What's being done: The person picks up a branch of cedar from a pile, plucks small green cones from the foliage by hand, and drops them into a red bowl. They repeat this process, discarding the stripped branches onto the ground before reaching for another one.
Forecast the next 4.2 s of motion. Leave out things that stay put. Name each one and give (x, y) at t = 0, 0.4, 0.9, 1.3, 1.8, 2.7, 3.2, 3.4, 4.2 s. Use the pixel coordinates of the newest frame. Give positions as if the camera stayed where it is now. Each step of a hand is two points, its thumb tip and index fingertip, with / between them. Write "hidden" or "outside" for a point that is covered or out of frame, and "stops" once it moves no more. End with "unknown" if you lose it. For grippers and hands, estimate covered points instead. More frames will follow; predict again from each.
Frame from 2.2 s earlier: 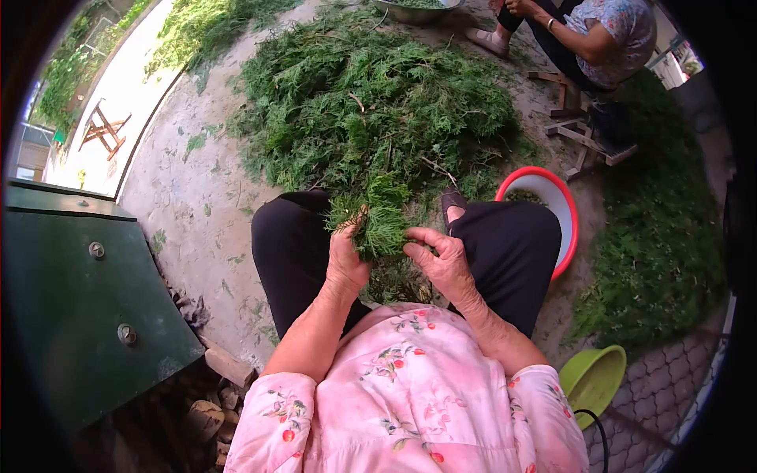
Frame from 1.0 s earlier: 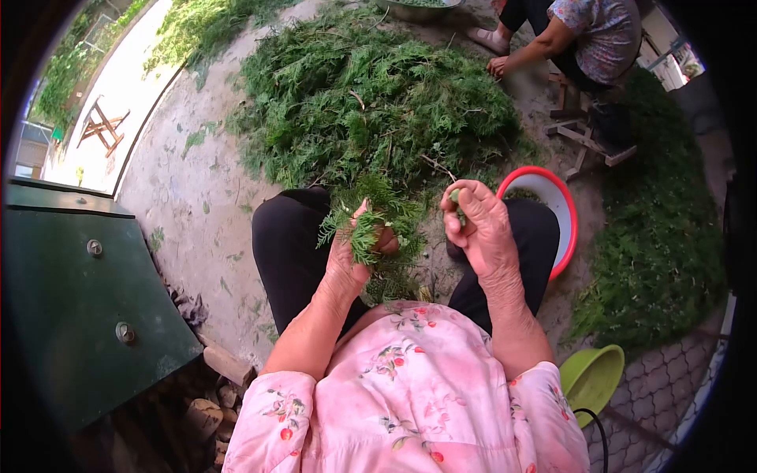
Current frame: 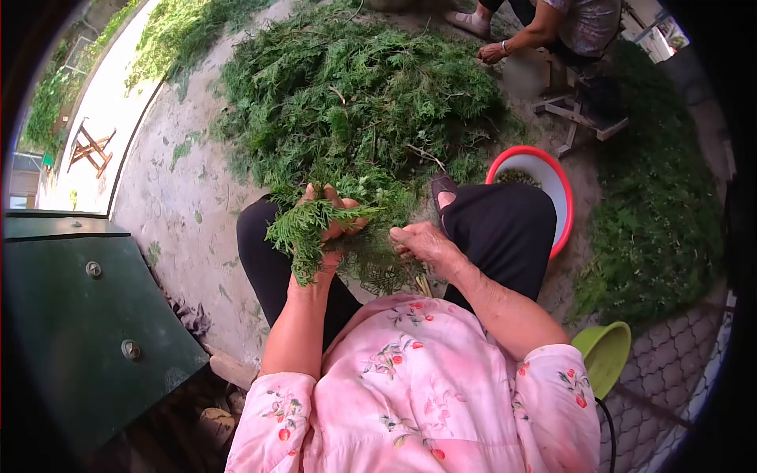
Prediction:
small green cedar sprig: (307, 227) (310, 266) hidden hidden hidden hidden hidden hidden hidden
large cedar branch with green cones: (381, 231) (373, 185) (367, 137) (312, 106) (277, 58) (298, 35) (303, 28) stops
left hand: (303, 189)/(327, 198) (314, 236)/(321, 237) (361, 144)/(359, 140) (342, 110)/(336, 117) (324, 80)/(323, 78) (323, 57)/(323, 62) (333, 60)/(331, 66) (337, 54)/(335, 55) (343, 58)/(342, 57)
right hand: (393, 232)/(397, 245) (389, 207)/(390, 212) (395, 170)/(395, 173) (354, 160)/(359, 155) (319, 94)/(311, 77) (338, 73)/(338, 64) (346, 51)/(351, 35) (343, 50)/(352, 35) (347, 47)/(357, 41)

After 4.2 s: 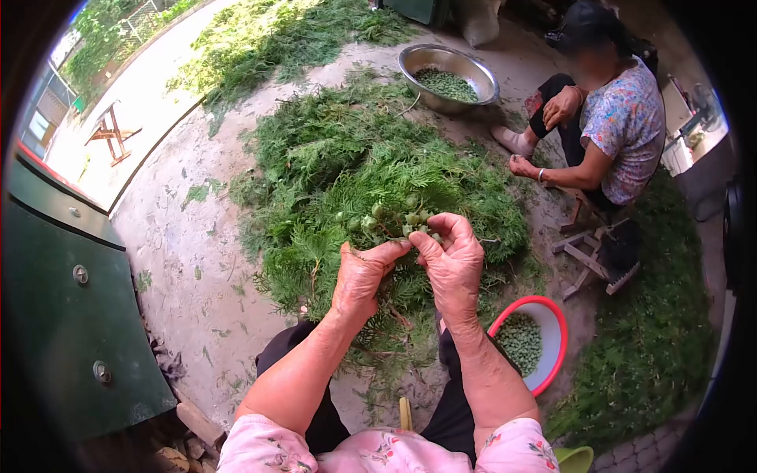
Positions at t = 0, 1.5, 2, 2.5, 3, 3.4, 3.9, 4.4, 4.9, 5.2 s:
large cedar branch with green cones: (378, 234) (365, 241) (364, 243) (370, 237) (372, 237) (376, 232) (382, 238) (378, 246) (373, 237) (378, 235)
handful of small green cones: hidden (432, 247) (432, 243) (432, 239) (422, 235) (439, 240) (436, 252) (448, 240) (459, 228) (449, 250)
left hand: (405, 242)/(403, 236) (406, 244)/(400, 240) (412, 252)/(405, 242) (396, 237)/(391, 243) (398, 241)/(396, 245) (388, 235)/(388, 240) (398, 238)/(393, 248) (408, 250)/(399, 259) (390, 239)/(387, 249) (386, 234)/(384, 243)
right hand: (414, 232)/(426, 223) (437, 227)/(427, 217) (415, 235)/(424, 218) (446, 228)/(437, 224) (415, 236)/(416, 228) (449, 220)/(443, 224) (433, 224)/(433, 235) (435, 226)/(437, 231) (475, 213)/(463, 214) (456, 223)/(445, 228)

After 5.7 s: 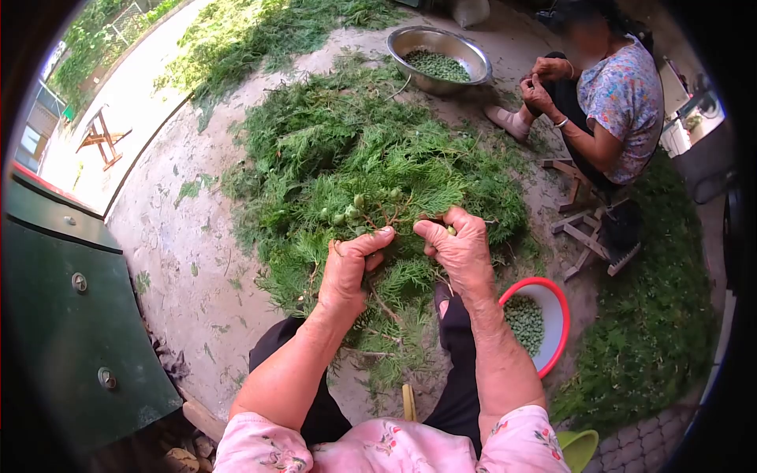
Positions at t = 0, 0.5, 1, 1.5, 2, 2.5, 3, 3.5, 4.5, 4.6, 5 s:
large cedar branch with green cones: (371, 225) (368, 227) (394, 235) (384, 236) (391, 235) (390, 238) (388, 234) (369, 242) (376, 243) (374, 243) (370, 249)
left hand: (385, 228)/(384, 237) (381, 227)/(378, 239) (396, 237)/(401, 233) (400, 241)/(399, 234) (399, 241)/(398, 234) (401, 247)/(407, 231) (391, 240)/(396, 236) (406, 242)/(406, 231) (407, 257)/(395, 254) (402, 256)/(409, 256) (409, 263)/(406, 258)
right hand: (416, 225)/(422, 226) (547, 297)/(548, 293) (504, 258)/(499, 251) (423, 240)/(426, 217) (419, 245)/(429, 213) (432, 240)/(428, 221) (423, 254)/(419, 223) (409, 252)/(415, 232) (433, 229)/(433, 216) (458, 211)/(447, 216) (517, 196)/(505, 185)

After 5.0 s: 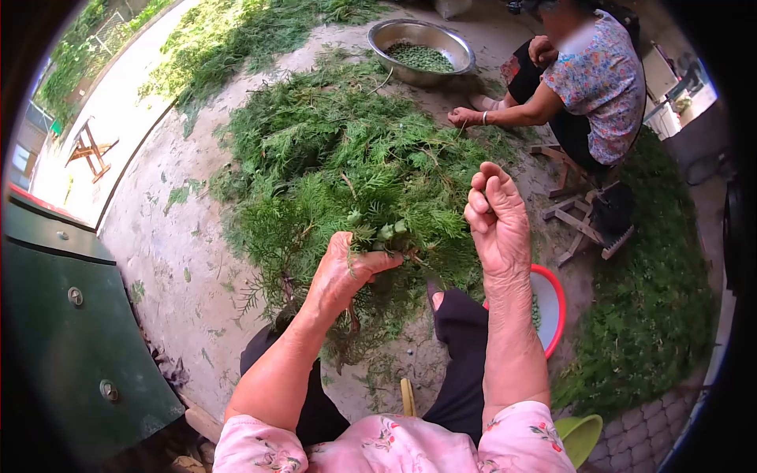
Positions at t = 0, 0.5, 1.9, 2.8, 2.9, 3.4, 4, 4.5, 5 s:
left hand: (392, 254)/(390, 249) (402, 251)/(396, 240) (387, 241)/(384, 237) (399, 257)/(395, 253) (399, 255)/(395, 251) (397, 256)/(383, 247) (401, 259)/(394, 247) (386, 245)/(376, 233) (394, 250)/(379, 241)
right hand: (500, 180)/(486, 170) (428, 220)/(425, 211) (457, 195)/(449, 196) (396, 238)/(395, 218) (406, 222)/(401, 218) (437, 212)/(431, 208) (459, 192)/(451, 199) (546, 310)/(547, 305) (478, 246)/(474, 233)

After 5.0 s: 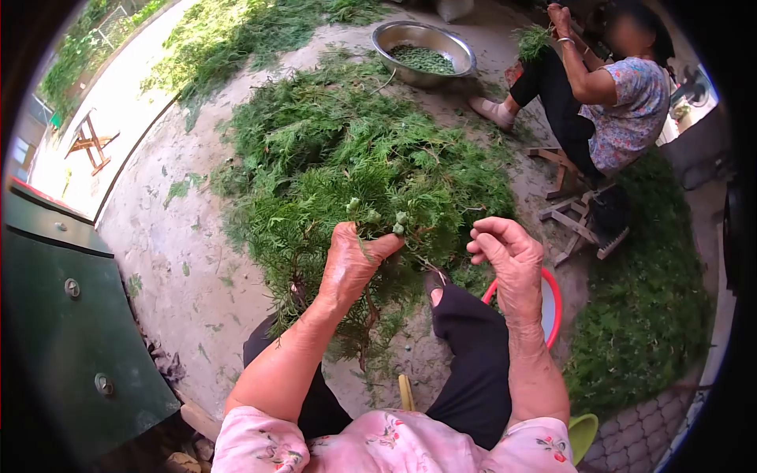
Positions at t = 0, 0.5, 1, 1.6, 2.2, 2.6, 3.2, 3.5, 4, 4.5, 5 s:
large cedar branch with green cones: (355, 232) (340, 230) (346, 229) (349, 229) (356, 228) (353, 224) (354, 227) (351, 229) (348, 230) (341, 231) (330, 226)
handful of small green cones: hidden hidden hidden (473, 191) (458, 190) (449, 189) (461, 193) (468, 196) (458, 198) (448, 199) (438, 219)
left hand: (402, 239)/(386, 231) (396, 236)/(393, 235) (398, 233)/(394, 237) (406, 239)/(395, 240) (413, 231)/(402, 245) (397, 232)/(388, 236) (401, 231)/(385, 245) (400, 230)/(363, 226) (402, 240)/(395, 230) (398, 239)/(391, 233) (382, 213)/(374, 229)
right hand: (482, 235)/(478, 224) (410, 222)/(402, 208) (414, 211)/(410, 205) (488, 181)/(482, 175) (458, 184)/(443, 179) (460, 192)/(445, 173) (458, 190)/(451, 187) (473, 181)/(463, 175) (408, 216)/(414, 203) (435, 196)/(440, 188) (417, 217)/(413, 210)

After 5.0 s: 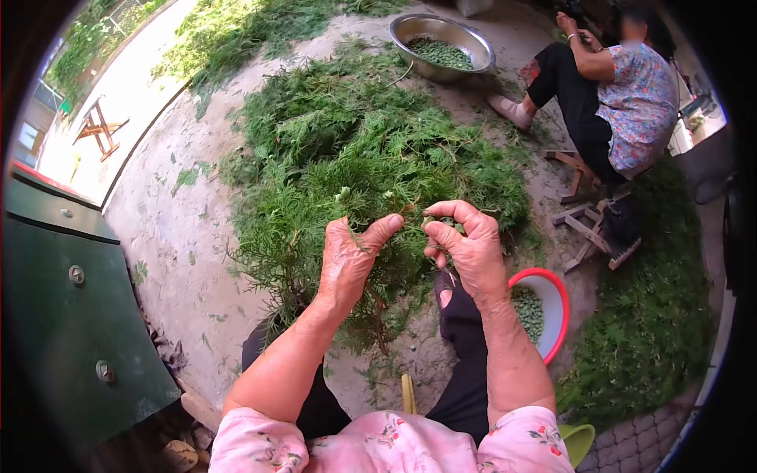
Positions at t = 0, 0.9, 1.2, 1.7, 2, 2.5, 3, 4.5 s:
large cedar branch with green cones: (341, 227) (355, 232) (361, 233) (357, 232) (353, 235) (370, 247) (394, 297) (410, 420)
left hand: (397, 216)/(386, 231) (405, 254)/(405, 238) (411, 259)/(412, 242) (409, 254)/(409, 238) (410, 255)/(408, 237) (422, 249)/(390, 254) (442, 308)/(402, 274) (425, 412)/(436, 402)
right hand: (433, 223)/(430, 214) (473, 191)/(471, 184) (440, 210)/(437, 214) (422, 237)/(419, 225) (425, 230)/(429, 226) (526, 225)/(519, 215) (553, 333)/(556, 324) (460, 431)/(462, 426)

